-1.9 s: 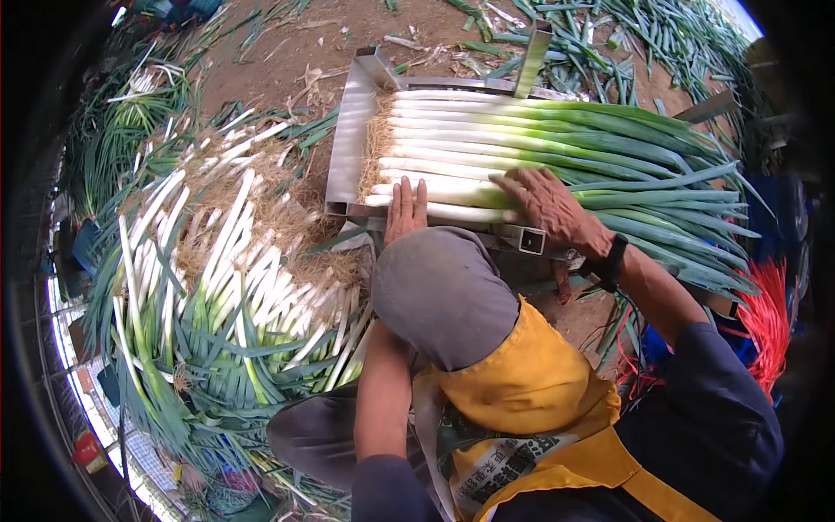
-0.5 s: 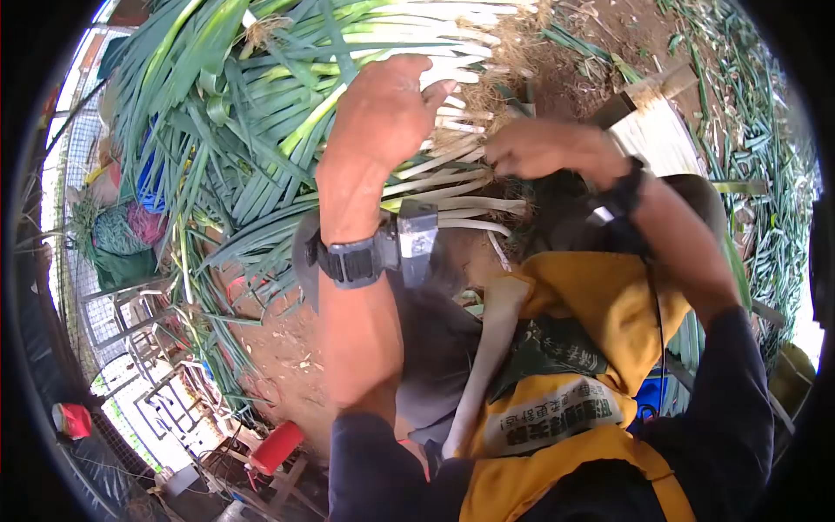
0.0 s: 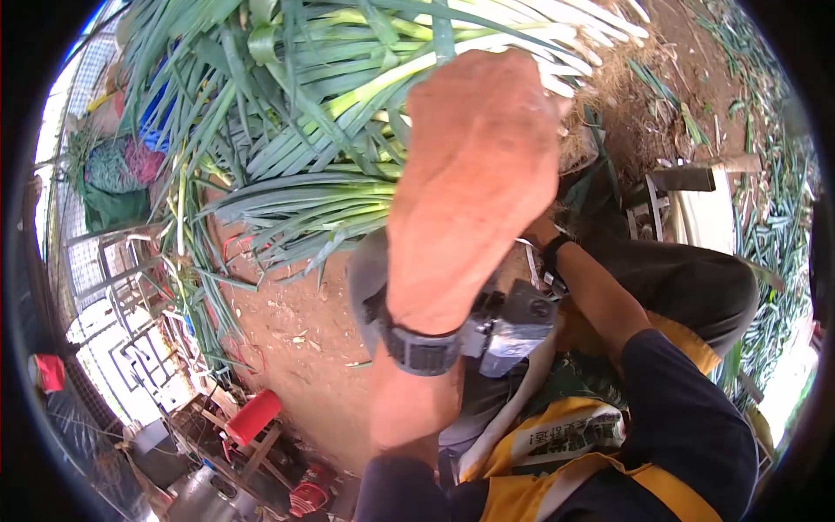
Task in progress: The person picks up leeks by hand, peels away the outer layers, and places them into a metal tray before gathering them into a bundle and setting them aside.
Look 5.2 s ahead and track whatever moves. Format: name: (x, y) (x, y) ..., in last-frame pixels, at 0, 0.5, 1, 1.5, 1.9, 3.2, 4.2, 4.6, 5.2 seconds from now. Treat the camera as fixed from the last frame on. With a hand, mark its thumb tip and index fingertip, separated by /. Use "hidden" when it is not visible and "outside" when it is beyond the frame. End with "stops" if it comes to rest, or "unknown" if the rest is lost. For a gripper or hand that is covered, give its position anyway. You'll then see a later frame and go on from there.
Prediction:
pair of leeks: (372, 198) (409, 198) hidden (783, 219) (757, 239) hidden (756, 305) (735, 266) (743, 270)
left hand: (558, 116)/(520, 80) (616, 154)/(568, 116) (740, 200)/(710, 189) (760, 149)/(733, 154) (785, 154)/(739, 140) (762, 152)/(728, 108) (696, 210)/(686, 206) (723, 251)/(717, 243) (725, 221)/(742, 199)
right hand: (499, 221)/(502, 189) (552, 182)/(539, 148) unknown

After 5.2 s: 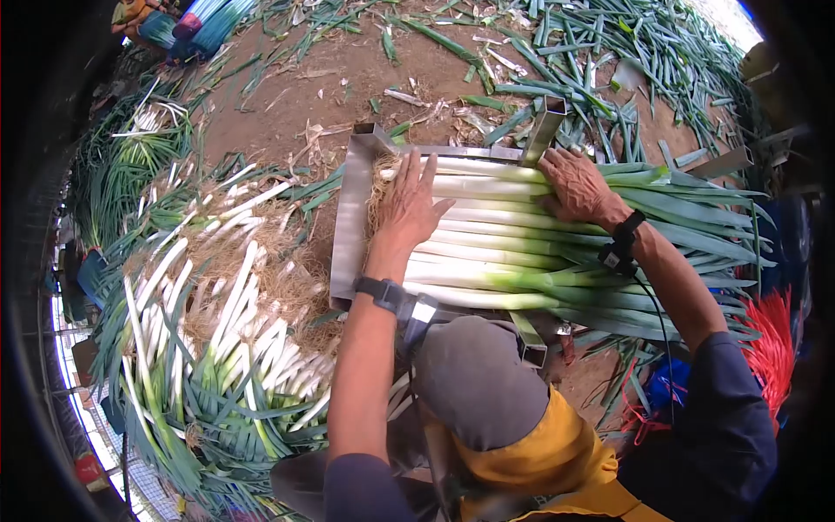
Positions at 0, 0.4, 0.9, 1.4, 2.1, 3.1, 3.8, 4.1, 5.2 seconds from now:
pair of leeks: (524, 180) (513, 177) (515, 178) (550, 184) (522, 180) (508, 180) (480, 240) (480, 240) hidden
left hand: (448, 202)/(427, 154) (457, 203)/(431, 154) (448, 200)/(426, 155) (452, 200)/(428, 156) (449, 197)/(431, 157) (447, 192)/(429, 157) (279, 411)/(284, 387) (242, 440)/(250, 419) (222, 472)/(230, 448)
right hand: (544, 202)/(545, 165) (541, 193)/(544, 170) (541, 184)/(542, 171) (576, 171)/(591, 175) (536, 200)/(546, 167) (537, 190)/(545, 172) (559, 187)/(546, 149) (516, 189)/(524, 181) (340, 334)/(329, 314)

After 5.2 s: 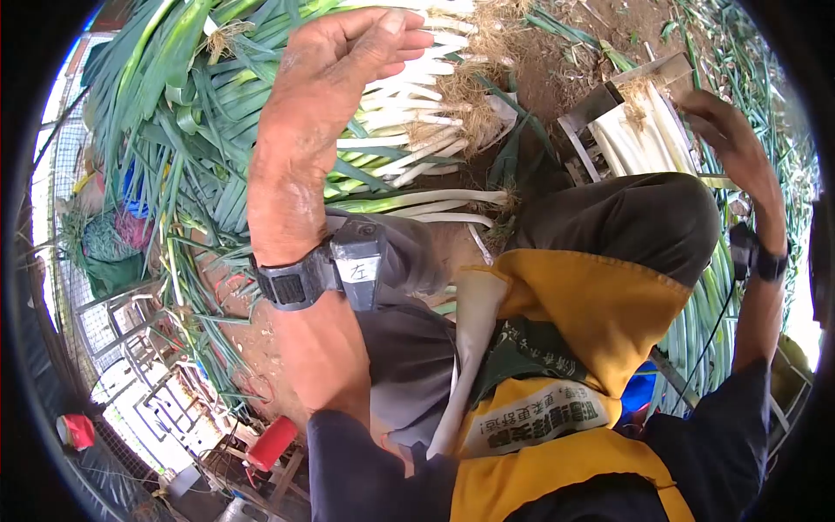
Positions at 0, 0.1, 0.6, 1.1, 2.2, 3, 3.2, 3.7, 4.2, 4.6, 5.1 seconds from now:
pair of long leeks: (391, 204) (391, 204) (409, 210) (419, 106) (412, 55) (413, 44) (372, 60) (137, 204) (156, 230) (154, 216) (226, 172)
left hand: (402, 10)/(418, 23) (393, 10)/(415, 22) (237, 17)/(290, 34) (336, 36)/(346, 41) outside outside (263, 10)/outside (69, 188)/(82, 190) (104, 148)/(108, 149) (149, 155)/(145, 148) (200, 142)/(194, 132)
right hand: (693, 121)/(684, 103) (595, 129)/(581, 114) (458, 220)/(458, 195) (428, 78)/(427, 71) (404, 135)/(424, 57) (413, 202)/(438, 81) (382, 223)/(373, 86) (465, 213)/(465, 198) (449, 220)/(444, 199) outside outside

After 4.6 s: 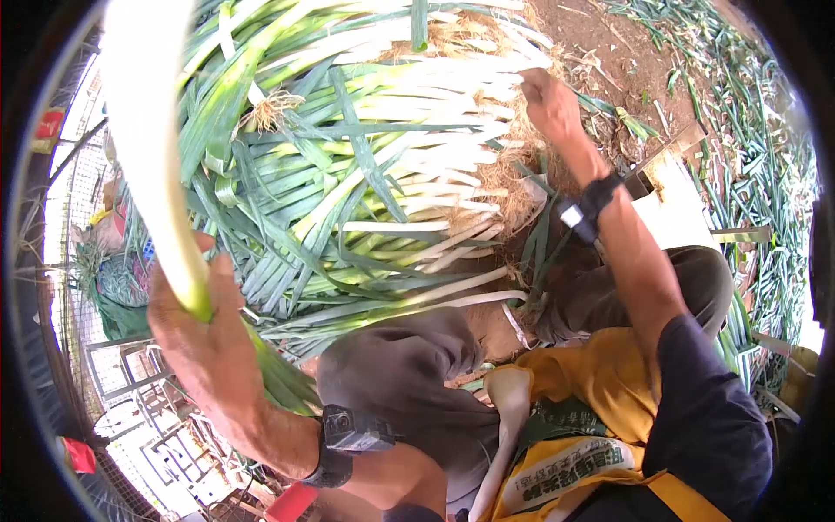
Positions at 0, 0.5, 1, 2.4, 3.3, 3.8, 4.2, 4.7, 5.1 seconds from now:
pair of long leeks: (189, 287) (248, 234) (278, 230) (767, 290) hidden hidden (756, 292) (728, 271) (729, 262)
single leek: (437, 78) (400, 78) (374, 99) hidden hidden hidden hidden hidden hidden
left hand: (219, 262)/(210, 248) (260, 235)/(253, 224) (299, 236)/(289, 217) (735, 304)/(746, 264) (726, 287)/(694, 205) (699, 242)/(677, 216) (677, 246)/(660, 235) (696, 230)/(681, 230) (704, 217)/(699, 197)
right hand: (527, 84)/(523, 75) (487, 83)/(490, 70) (545, 114)/(558, 95) unknown

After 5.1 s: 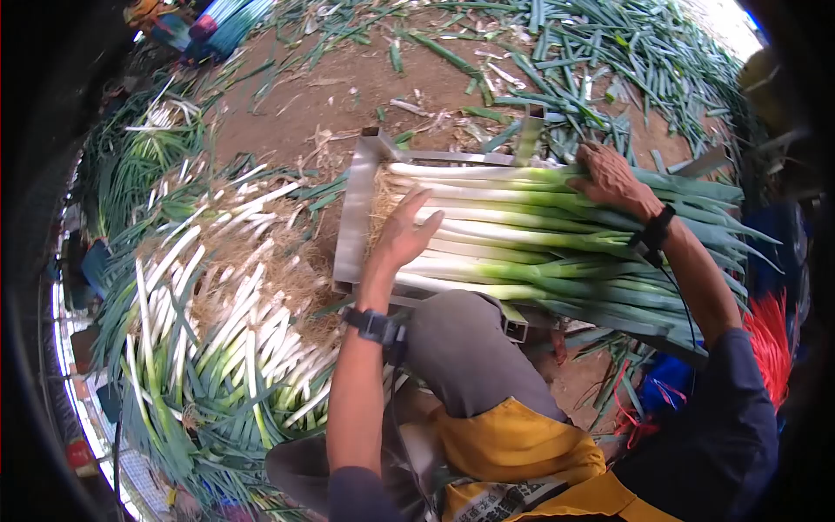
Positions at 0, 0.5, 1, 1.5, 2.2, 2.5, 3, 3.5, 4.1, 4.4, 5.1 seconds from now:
pair of long leeks: (548, 177) (532, 178) (522, 186) (527, 196) (527, 196) (527, 196) hidden hidden hidden hidden hidden
small bunch of leeks: hidden hidden hidden (374, 396) (374, 396) (374, 396) (374, 396) (382, 392) (344, 463) (387, 405) (301, 381)
left hand: (441, 214)/(431, 192) (440, 203)/(419, 168) (443, 210)/(418, 176) (333, 358)/(331, 336) (296, 377)/(308, 362) (297, 374)/(305, 358) (271, 418)/(272, 406) (230, 457)/(236, 455) (232, 464)/(227, 459) (235, 454)/(234, 449) (271, 453)/(246, 433)
right hand: (573, 183)/(582, 161) (560, 184)/(565, 162) (557, 187)/(551, 162) (525, 250)/(520, 227) (494, 215)/(463, 200) (491, 218)/(459, 199) (330, 306)/(304, 286) (392, 385)/(381, 379) (382, 399)/(367, 396) (380, 408)/(367, 404) (269, 428)/(254, 427)

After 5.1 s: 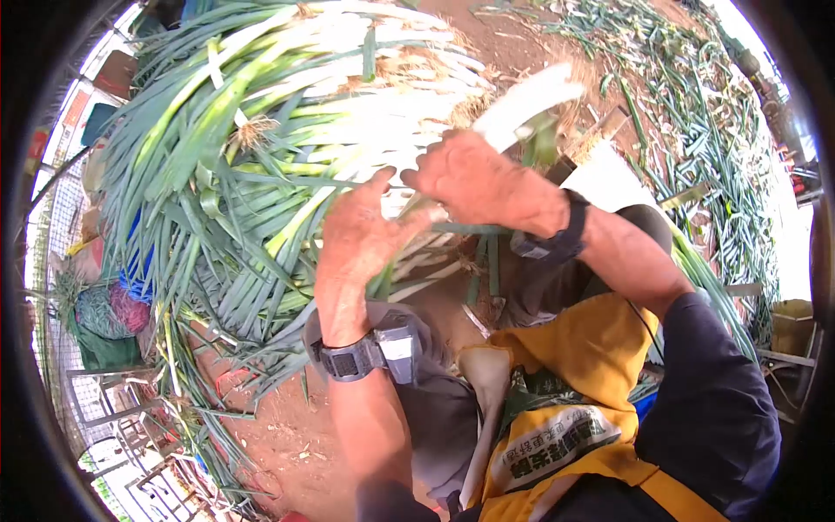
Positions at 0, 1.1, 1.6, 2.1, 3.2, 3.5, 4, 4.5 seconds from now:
small bunch of leeks: (424, 202) (383, 178) (403, 177) (420, 185) hidden (720, 252) (638, 244) (630, 256)
left hand: (435, 215)/(391, 178) (398, 199)/(371, 184) (428, 187)/(403, 169) (450, 194)/(430, 182) (478, 204)/(472, 154) (510, 231)/(503, 199) (553, 240)/(553, 227) (599, 207)/(600, 183)
right hand: (435, 194)/(415, 179) (640, 5)/outside (491, 96)/(457, 101) (538, 41)/(507, 30) unknown

